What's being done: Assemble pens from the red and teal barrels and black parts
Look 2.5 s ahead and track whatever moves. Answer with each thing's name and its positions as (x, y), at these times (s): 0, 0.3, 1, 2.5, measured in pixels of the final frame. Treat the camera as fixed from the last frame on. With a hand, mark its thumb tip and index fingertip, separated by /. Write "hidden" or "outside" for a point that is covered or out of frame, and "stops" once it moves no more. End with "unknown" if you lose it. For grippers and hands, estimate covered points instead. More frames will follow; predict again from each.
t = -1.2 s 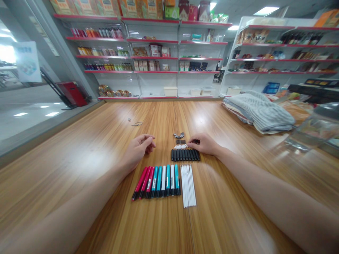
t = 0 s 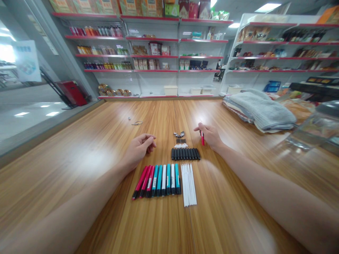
red pen barrel: (202, 138) (197, 135) (151, 159) (136, 182)
left hand: (154, 138)/(156, 139) (154, 139)/(156, 140) (152, 153)/(149, 152) (142, 169)/(143, 169)
right hand: (200, 124)/(195, 131) (201, 122)/(197, 129) (187, 142)/(182, 141) (195, 133)/(191, 134)

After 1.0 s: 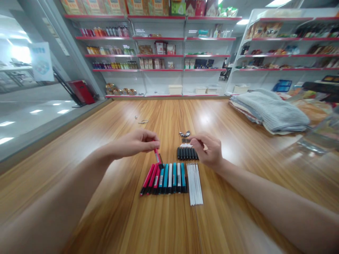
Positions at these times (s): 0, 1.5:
red pen barrel: (158, 157) (143, 180)
left hand: (159, 152)/(156, 150) (148, 166)/(149, 166)
right hand: (193, 141)/(189, 141) (201, 133)/(198, 134)

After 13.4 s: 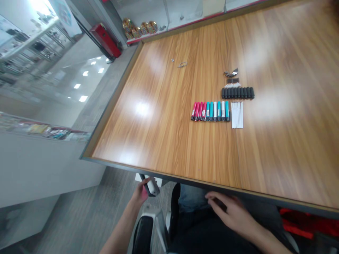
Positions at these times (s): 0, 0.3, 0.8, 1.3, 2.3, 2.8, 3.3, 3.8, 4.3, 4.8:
white power bank: hidden (155, 194) (171, 192) (190, 201) (215, 242) (232, 194) (229, 189) (218, 180) (224, 176) (229, 200)
black smartphone: hidden (144, 191) (159, 194) (147, 195) (181, 205) (201, 211) (201, 212) (217, 230) stops
right hand: (214, 204)/(208, 200) (166, 197)/(167, 182) (173, 199)/(170, 186) (190, 200)/(184, 198) (219, 234)/(178, 199) (249, 172)/(227, 146) (243, 166)/(225, 147) (221, 160)/(213, 144) (229, 158)/(219, 139) (235, 172)/(224, 150)

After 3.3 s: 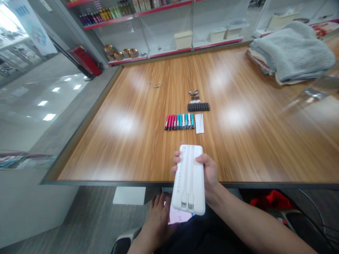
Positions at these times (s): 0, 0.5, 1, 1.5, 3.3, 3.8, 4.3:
white power bank: (189, 179) (180, 173) (184, 169) (187, 186) hidden outside outside
left hand: (179, 222)/(175, 204) (172, 206)/(181, 198) (167, 203)/(180, 193) (178, 221)/(177, 190) (177, 212)/(169, 227) (173, 217)/(177, 196) unknown
right hand: (197, 159)/(187, 147) (181, 156)/(177, 146) (185, 154)/(181, 142) (189, 163)/(185, 149) unknown

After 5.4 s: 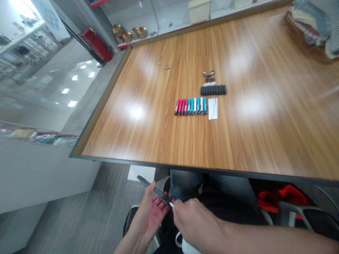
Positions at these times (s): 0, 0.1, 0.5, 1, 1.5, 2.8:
white power bank: (190, 248) (190, 248) (192, 249) (212, 229) (211, 204) (170, 203)
black smartphone: (155, 190) (155, 191) (159, 189) (159, 197) (185, 204) (163, 203)
left hand: (156, 184)/(163, 190) (157, 185)/(163, 190) (163, 184)/(167, 189) (164, 196)/(165, 195) (183, 227)/(177, 193) (173, 207)/(166, 190)
right hand: (179, 213)/(179, 217) (180, 214)/(180, 218) (179, 217)/(180, 221) (218, 245)/(208, 226) (192, 194)/(197, 221) (174, 183)/(174, 211)

